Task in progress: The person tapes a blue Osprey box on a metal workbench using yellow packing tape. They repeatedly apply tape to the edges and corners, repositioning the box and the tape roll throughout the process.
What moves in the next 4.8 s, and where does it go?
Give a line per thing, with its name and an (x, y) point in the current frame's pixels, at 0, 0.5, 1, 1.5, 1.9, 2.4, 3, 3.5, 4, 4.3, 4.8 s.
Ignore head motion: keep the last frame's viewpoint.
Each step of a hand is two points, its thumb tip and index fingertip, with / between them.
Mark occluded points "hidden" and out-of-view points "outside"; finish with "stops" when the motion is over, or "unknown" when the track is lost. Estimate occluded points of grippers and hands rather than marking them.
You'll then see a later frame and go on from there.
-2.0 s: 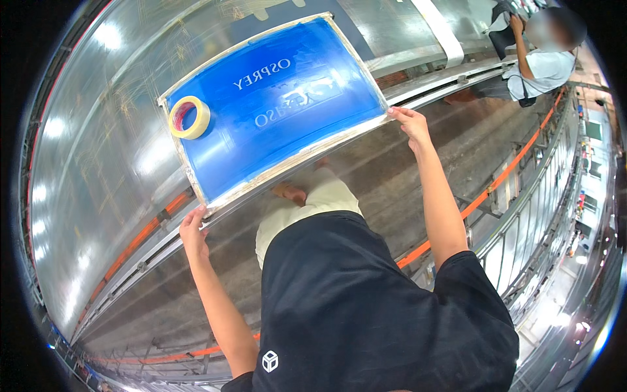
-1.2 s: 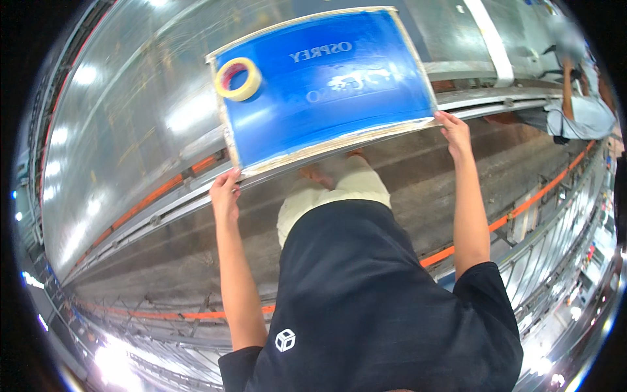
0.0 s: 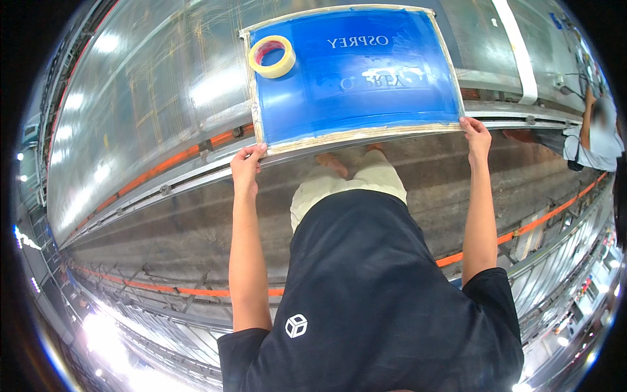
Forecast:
yellowish packing tape roll: (272, 57) (272, 57) (270, 53) (405, 113) (334, 124) (282, 137) (318, 123) (479, 114) (412, 117) (498, 118) (474, 117)
left hand: (265, 145)/(261, 149) (266, 145)/(263, 148) (269, 141)/(265, 145) (271, 142)/(266, 148) (270, 141)/(265, 144) (248, 134)/(255, 140) (269, 119)/(259, 121) (263, 124)/(253, 126) (255, 127)/(245, 127) stops
right hand: (461, 119)/(464, 119) (473, 118)/(481, 120) (262, 77)/(274, 31) (400, 132)/(417, 83) (334, 143)/(336, 95) (289, 157)/(282, 109) (315, 144)/(301, 112) (467, 125)/(475, 101) (401, 138)/(398, 110) (486, 130)/(490, 105) (464, 134)/(465, 110)

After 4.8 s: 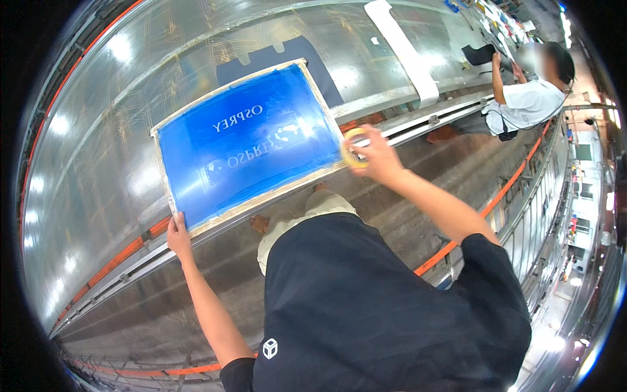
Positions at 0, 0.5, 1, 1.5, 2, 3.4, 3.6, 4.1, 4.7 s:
yellowish packing tape roll: (358, 148) (267, 189) (352, 155) (323, 167) (339, 162) (185, 226) (228, 246) (232, 263) (215, 268)
left hand: (181, 216)/(174, 216) (181, 214)/(175, 213) (182, 214)/(177, 213) (183, 212)/(177, 212) (181, 213)/(185, 212) (170, 206)/(188, 206) (193, 227)/(186, 209) (231, 280)/(224, 259) (222, 285)/(208, 274)
right hand: (357, 166)/(349, 144) (270, 209)/(253, 188) (350, 176)/(337, 153) (325, 187)/(307, 166) (342, 180)/(326, 157) (194, 246)/(173, 231) (227, 257)/(216, 212) (229, 249)/(227, 217) (230, 266)/(224, 240)

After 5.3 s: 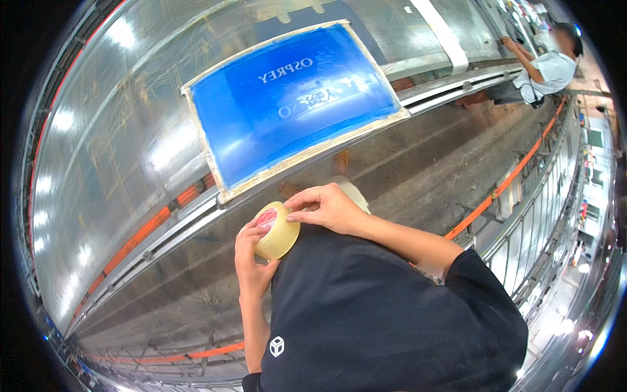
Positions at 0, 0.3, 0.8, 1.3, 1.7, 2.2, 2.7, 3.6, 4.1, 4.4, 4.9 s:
yellowish packing tape roll: (275, 230) (276, 226) (276, 221) (272, 221) (270, 219) (274, 182) (268, 145) (279, 94) (153, 137) (140, 141) (149, 136)
strip of clear tape: hidden hidden hidden hidden hidden hidden hidden hidden (241, 40) (267, 39) (271, 52)
left hand: (279, 250)/(267, 236) (277, 245)/(267, 231) (277, 242)/(260, 228) (280, 236)/(263, 230) (279, 232)/(261, 225) (283, 200)/(264, 186) (280, 161)/(259, 155) (291, 109)/(275, 92) (148, 110)/(149, 122) (139, 125)/(135, 134) (151, 124)/(151, 126)
right hand: (294, 219)/(289, 207) (293, 204)/(291, 201) (292, 201)/(294, 197) (291, 200)/(295, 194) (287, 200)/(284, 190) (300, 165)/(294, 163) (295, 118)/(295, 120) (302, 72)/(304, 74) outside (368, 6)/(366, 8) (344, 28)/(347, 31)

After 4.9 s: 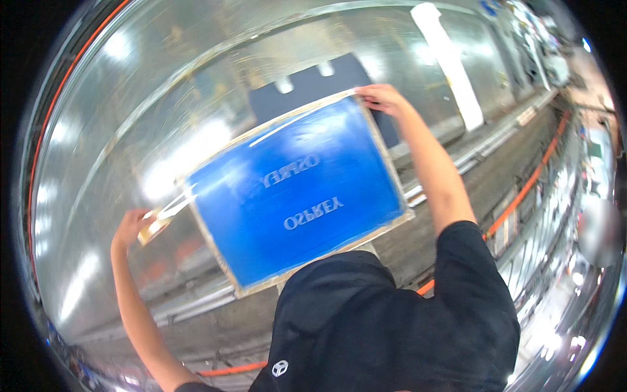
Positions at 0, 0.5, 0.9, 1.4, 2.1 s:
yellowish packing tape roll: (153, 227) (168, 197) (165, 189) (166, 185) (174, 179)
left hand: (153, 216)/(153, 213) (173, 191)/(167, 191) (168, 177)/(164, 180) (173, 172)/(163, 177) (180, 169)/(170, 171)
right hand: (356, 90)/(358, 92) (375, 92)/(373, 93) (361, 95)/(363, 99) (356, 95)/(360, 98) (360, 92)/(364, 96)

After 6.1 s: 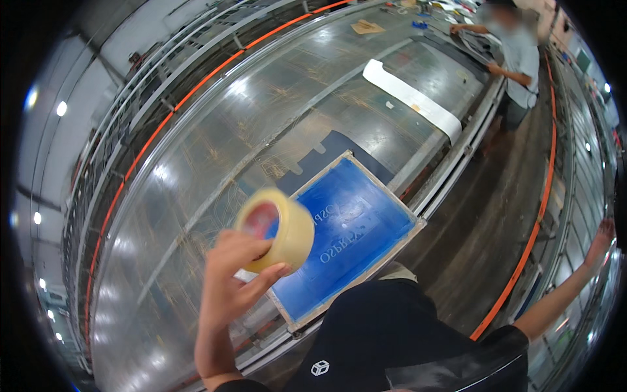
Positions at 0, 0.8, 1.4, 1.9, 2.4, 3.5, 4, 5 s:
yellowish packing tape roll: (275, 232) (303, 310) stops
strip of clear tape: hidden (536, 320) (542, 331) (528, 299) (303, 213) (291, 203) (291, 196) (292, 197)
left hand: (293, 277)/(283, 259) (317, 319)/(306, 307) (417, 386)/(397, 376) (356, 381)/(327, 385) (241, 268)/(240, 269) (244, 248)/(245, 252) stops

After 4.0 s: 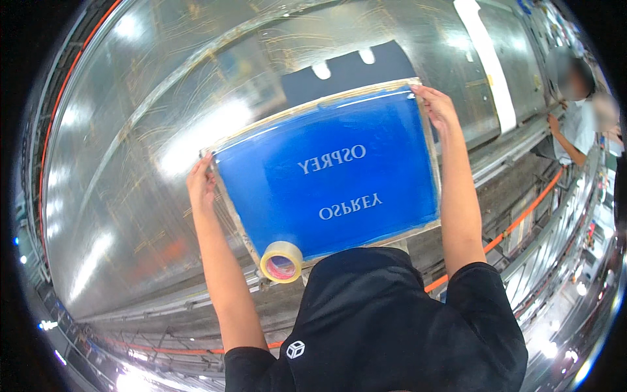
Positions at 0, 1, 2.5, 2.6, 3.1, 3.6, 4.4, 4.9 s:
yellowish packing tape roll: (281, 263) (281, 263) (280, 263) (278, 261) (435, 86) (426, 71) (425, 75) (434, 80)
right hand: (413, 88)/(414, 89) (410, 88)/(413, 89) (302, 266)/(259, 255) (297, 263)/(259, 242) (420, 104)/(446, 73) (412, 94)/(444, 58) (417, 97)/(442, 57) (425, 98)/(447, 60)

